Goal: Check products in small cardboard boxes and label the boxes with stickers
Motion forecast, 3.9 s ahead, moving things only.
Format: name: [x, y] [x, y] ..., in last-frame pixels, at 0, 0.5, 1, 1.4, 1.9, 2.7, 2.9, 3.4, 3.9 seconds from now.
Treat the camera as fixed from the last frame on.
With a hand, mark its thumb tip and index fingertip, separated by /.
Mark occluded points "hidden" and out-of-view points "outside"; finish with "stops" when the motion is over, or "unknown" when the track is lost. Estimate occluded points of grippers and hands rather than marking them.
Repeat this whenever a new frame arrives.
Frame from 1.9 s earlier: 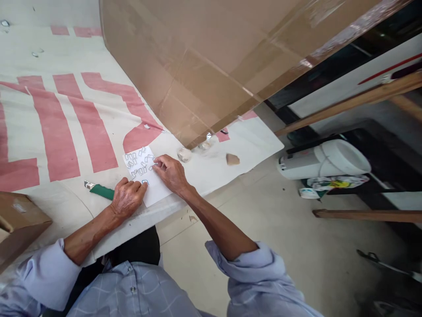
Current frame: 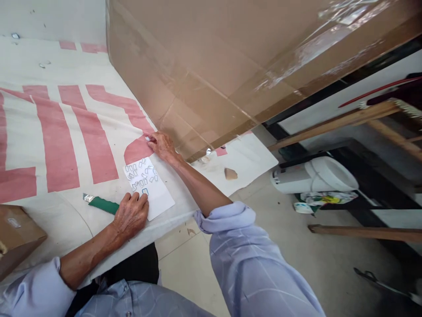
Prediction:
small white sticker: [148, 138] [154, 138] [154, 192] [151, 188] stops
small white sticker: hidden hidden hidden hidden hidden [163, 140] [165, 140] [168, 182] [157, 187]
left hand: [142, 205]/[142, 210] [141, 204]/[143, 210] [143, 203]/[142, 211] [144, 202]/[143, 208] [144, 201]/[145, 205] [143, 203]/[145, 206] [142, 202]/[143, 207] [145, 204]/[143, 212] [154, 216]/[146, 214]
right hand: [149, 143]/[147, 141] [153, 139]/[151, 142] [156, 192]/[154, 197] [151, 190]/[150, 196] [155, 194]/[147, 190] [165, 143]/[162, 146] [165, 142]/[163, 145] [166, 183]/[164, 186] [160, 188]/[154, 190]

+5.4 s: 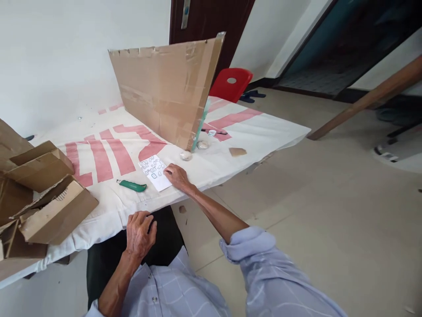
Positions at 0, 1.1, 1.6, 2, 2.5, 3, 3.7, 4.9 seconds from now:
small cardboard box with torn flap: [61, 211] [61, 211] [63, 212] [72, 206] [97, 219] [97, 225] [93, 229] [92, 239]
left hand: [152, 220]/[155, 218] [60, 264]/[48, 257] [61, 231]/[41, 225] [66, 224]/[49, 209] [84, 246]/[63, 223] [68, 239]/[65, 220] [63, 245]/[66, 220] [54, 262]/[71, 261]
right hand: [165, 172]/[163, 175] [170, 182]/[168, 182] [167, 188]/[169, 179] [167, 185]/[170, 181] [154, 190]/[152, 184] [113, 209]/[109, 206] [105, 220]/[106, 220] [102, 226]/[103, 231]

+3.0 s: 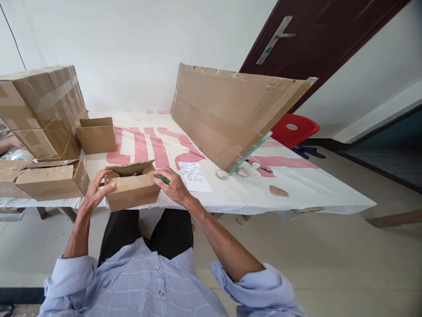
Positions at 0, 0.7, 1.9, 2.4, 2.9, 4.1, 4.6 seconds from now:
left hand: [115, 184]/[112, 172] [114, 186]/[115, 172] [113, 190]/[115, 199] [124, 201]/[117, 180] [121, 193]/[117, 180] [111, 177]/[114, 165] [111, 178]/[110, 166]
right hand: [155, 179]/[151, 176] [152, 182]/[152, 182] [148, 185]/[147, 189] [152, 207]/[149, 210] [140, 192]/[141, 196] [144, 181]/[144, 187] [183, 205]/[186, 208]

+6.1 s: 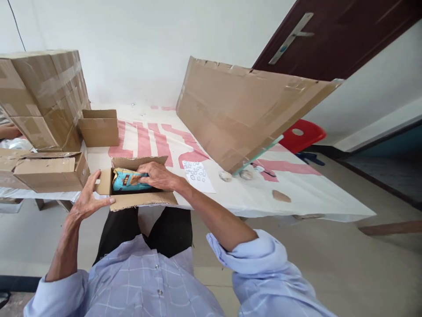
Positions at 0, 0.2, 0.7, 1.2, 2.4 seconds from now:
blue snack bag: [131, 180] [133, 168] [136, 152] [142, 149] [127, 156]
left hand: [115, 197]/[102, 170] [118, 188]/[102, 162] [122, 183]/[111, 167] [116, 146]/[112, 141] [106, 146]/[105, 153]
right hand: [140, 179]/[134, 180] [140, 170]/[133, 171] [141, 155]/[137, 154] [143, 146]/[136, 144] [137, 146]/[140, 150]

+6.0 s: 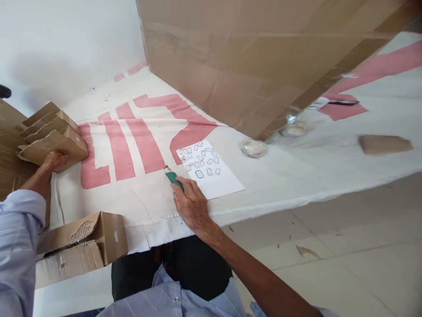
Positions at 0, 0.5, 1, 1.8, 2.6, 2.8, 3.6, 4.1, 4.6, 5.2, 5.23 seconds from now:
small cardboard box with torn flap: [56, 146] [54, 156] stops
small cardboard box: [79, 247] [79, 247] [79, 247] [105, 257] [109, 278] [103, 287] [103, 293] [101, 301] outside stops
yellow snack box: hidden hidden hidden hidden hidden hidden [112, 259] [101, 260] outside outside outside
green utility knife: [174, 179] [169, 174] [168, 179] [172, 191] [181, 207] stops
left hand: [75, 156]/[70, 160] [74, 169]/[66, 162] unknown
right hand: [178, 191]/[167, 187] [174, 189]/[165, 185] [174, 192]/[163, 185] [178, 198]/[171, 191] [187, 214]/[178, 204] [135, 258]/[126, 240] [130, 265]/[121, 259] [116, 260]/[109, 248] outside/[80, 247] outside/[59, 286] outside/[58, 293]

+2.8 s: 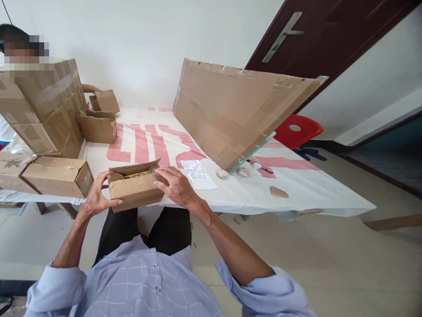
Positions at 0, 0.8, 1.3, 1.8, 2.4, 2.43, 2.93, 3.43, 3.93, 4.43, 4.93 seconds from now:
small cardboard box: [135, 187] [135, 189] [135, 190] [141, 186] [141, 186] [141, 186] [141, 186] [141, 186] [141, 186] [141, 186] [149, 173]
yellow snack box: hidden [136, 184] [134, 177] [149, 150] [125, 157] [125, 158] [147, 133] [131, 130] [128, 139] [128, 98] [110, 125]
left hand: [122, 201]/[113, 173] [121, 207]/[112, 170] [120, 204]/[110, 169] [119, 189]/[106, 155] [110, 150]/[104, 140] [112, 149]/[107, 140] [128, 159]/[117, 139] [118, 141]/[116, 136] [120, 148]/[117, 149] [114, 118]/[102, 87] unknown
right hand: [157, 180]/[153, 173] [146, 191]/[143, 185] [144, 180]/[142, 173] [169, 138]/[168, 135] [151, 157]/[145, 151] [150, 159]/[144, 153] [154, 146]/[152, 140] [146, 144]/[149, 136] [137, 149]/[144, 145] [157, 127]/[161, 105] [161, 180]/[155, 170]

